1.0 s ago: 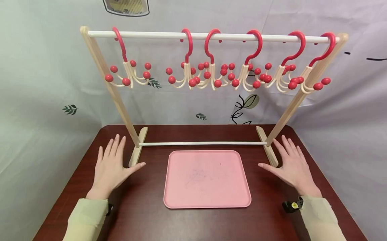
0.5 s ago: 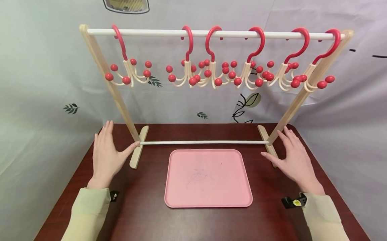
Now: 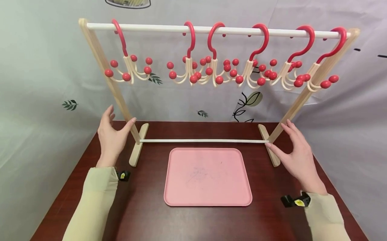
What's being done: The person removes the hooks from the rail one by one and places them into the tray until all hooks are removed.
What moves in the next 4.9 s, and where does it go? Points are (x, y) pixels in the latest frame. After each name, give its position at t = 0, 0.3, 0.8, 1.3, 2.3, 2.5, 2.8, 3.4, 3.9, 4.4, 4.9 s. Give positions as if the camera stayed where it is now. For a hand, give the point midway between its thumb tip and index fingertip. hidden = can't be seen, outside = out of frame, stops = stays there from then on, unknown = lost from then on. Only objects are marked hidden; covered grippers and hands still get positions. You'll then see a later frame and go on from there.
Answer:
left hand: (117, 112) (118, 104) stops
right hand: (275, 136) (282, 126) (305, 100) (332, 64) (333, 49) (333, 48) (332, 48) (332, 46) (334, 45) (334, 44) (334, 41)

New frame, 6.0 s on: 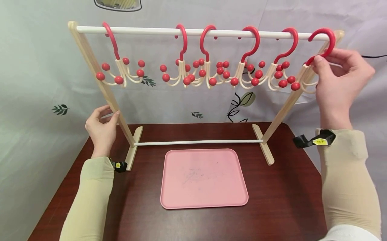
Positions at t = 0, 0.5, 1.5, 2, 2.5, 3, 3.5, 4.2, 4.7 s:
red and cream multi-prong hook: (306, 66) (304, 70) (299, 78) (297, 81) (296, 84) (291, 91) (284, 99) (265, 119) (249, 130)
right hand: (324, 49) (323, 54) (314, 63) (313, 67) (311, 72) (303, 80) (294, 91) (272, 112) (253, 125)

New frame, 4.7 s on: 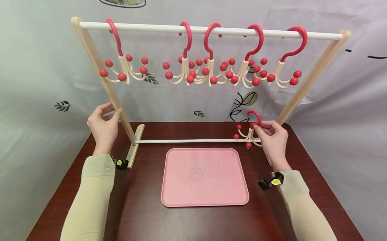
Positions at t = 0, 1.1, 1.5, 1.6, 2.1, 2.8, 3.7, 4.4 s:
red and cream multi-prong hook: (252, 129) (221, 143) (219, 144) (219, 144) (216, 147) (211, 152) (200, 157) (191, 158)
right hand: (256, 125) (222, 140) (221, 140) (221, 141) (218, 143) (213, 147) (201, 153) (191, 155)

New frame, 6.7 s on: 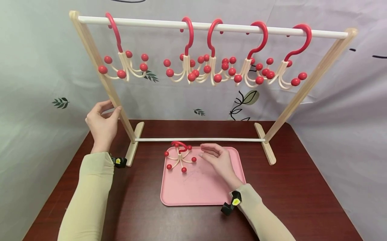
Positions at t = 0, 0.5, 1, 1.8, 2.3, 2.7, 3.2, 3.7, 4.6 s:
right hand: (199, 151) (218, 148) (235, 142) (270, 117) (298, 98) (310, 76) (299, 51) (299, 47) (304, 44)

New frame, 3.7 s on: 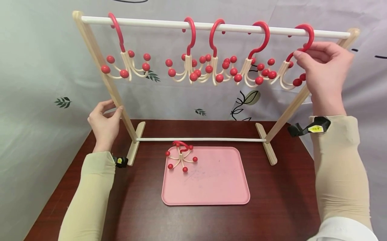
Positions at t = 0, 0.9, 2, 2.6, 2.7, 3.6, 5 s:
red and cream multi-prong hook: (286, 63) (290, 62) (304, 66) (274, 98) (269, 101) (233, 127) (206, 154)
right hand: (301, 47) (306, 44) (325, 51) (290, 85) (284, 90) (238, 120) (207, 150)

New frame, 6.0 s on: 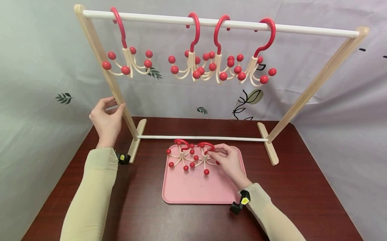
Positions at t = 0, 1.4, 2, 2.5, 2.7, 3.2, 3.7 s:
right hand: (208, 152) (236, 141) (245, 124) (265, 101) (273, 94) (277, 66) (269, 40)

